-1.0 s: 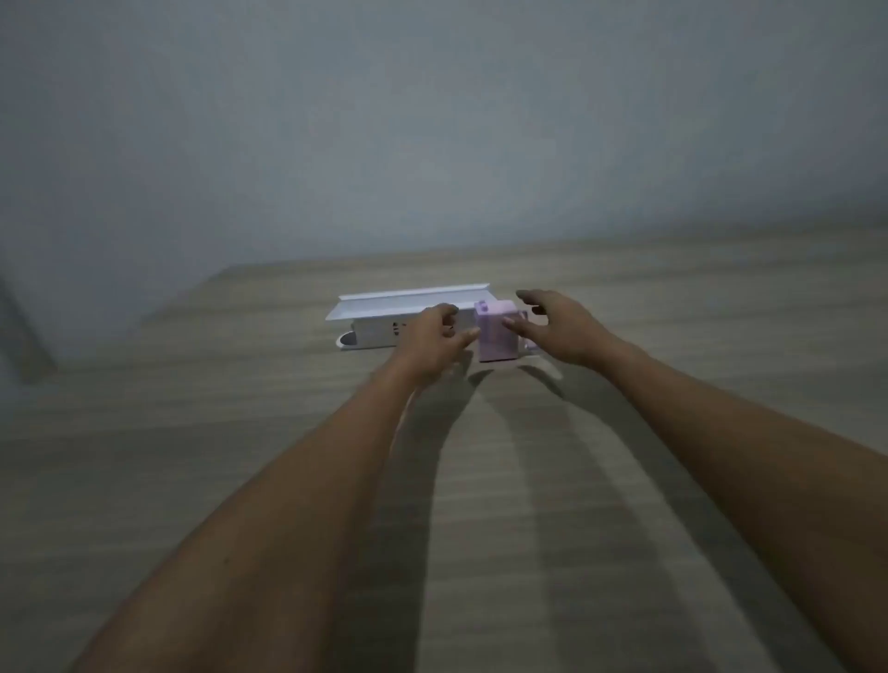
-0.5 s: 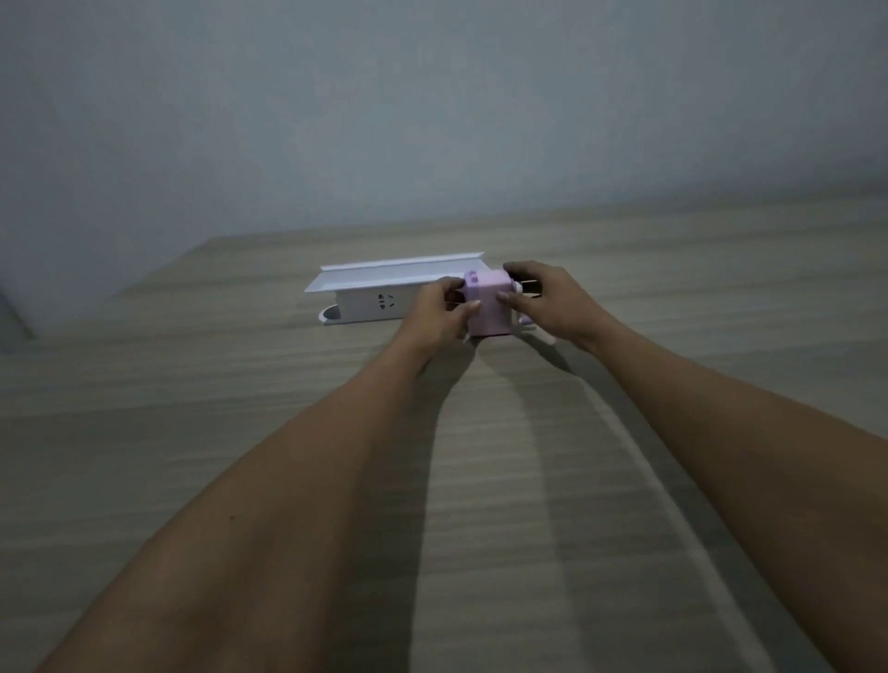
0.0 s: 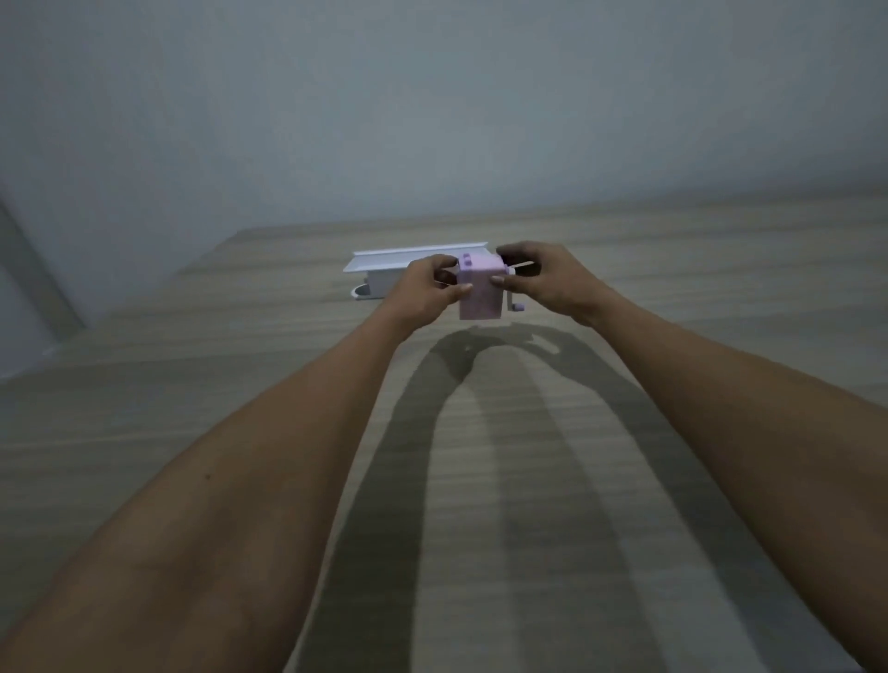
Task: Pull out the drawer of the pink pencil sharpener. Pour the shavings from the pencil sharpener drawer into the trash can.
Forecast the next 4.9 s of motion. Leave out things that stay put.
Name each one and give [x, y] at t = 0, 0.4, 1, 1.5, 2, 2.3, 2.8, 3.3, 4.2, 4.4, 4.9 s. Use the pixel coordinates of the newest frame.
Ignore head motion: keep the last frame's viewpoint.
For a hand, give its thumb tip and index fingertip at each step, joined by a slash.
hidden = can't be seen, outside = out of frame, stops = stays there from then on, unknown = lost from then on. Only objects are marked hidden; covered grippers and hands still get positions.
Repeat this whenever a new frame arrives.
pink pencil sharpener: [481, 286] [483, 345] [485, 391] stops
pink sharpener drawer: [476, 308] [476, 378] [478, 427] [478, 423] [402, 420] [384, 392] [581, 321] outside outside outside outside
left hand: [465, 292]/[457, 268] [463, 357]/[464, 328] [470, 406]/[456, 365] [473, 440]/[463, 389] [392, 450]/[376, 387] [373, 425]/[360, 362] [571, 362]/[541, 285] outside outside outside outside
right hand: [498, 283]/[500, 256] [504, 348]/[501, 310] [504, 404]/[501, 358] [501, 425]/[495, 386] [503, 428]/[499, 394] [510, 416]/[516, 355] [623, 367]/[600, 313] outside outside outside outside

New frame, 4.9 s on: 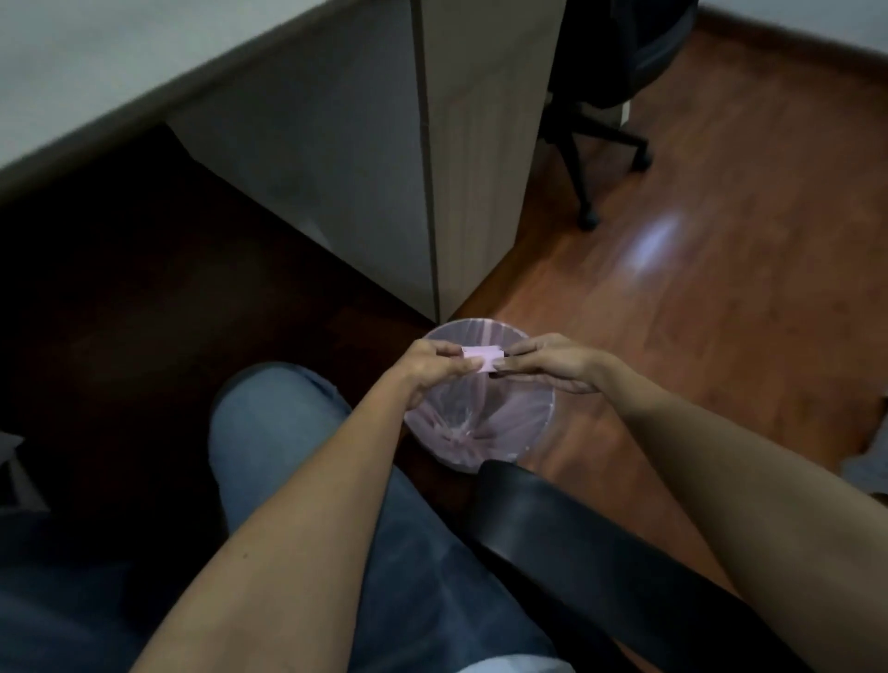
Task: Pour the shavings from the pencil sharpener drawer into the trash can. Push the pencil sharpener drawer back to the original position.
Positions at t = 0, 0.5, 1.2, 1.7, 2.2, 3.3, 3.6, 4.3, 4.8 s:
pink sharpener drawer: [483, 358] [473, 370] [469, 345] [476, 231] outside hidden outside outside outside
left hand: [480, 367]/[467, 358] [474, 347]/[448, 363] [468, 346]/[455, 356] [474, 260]/[449, 222] outside unknown
right hand: [501, 370]/[492, 365] [477, 357]/[484, 381] [476, 347]/[474, 354] [498, 270]/[489, 234] outside outside outside outside outside

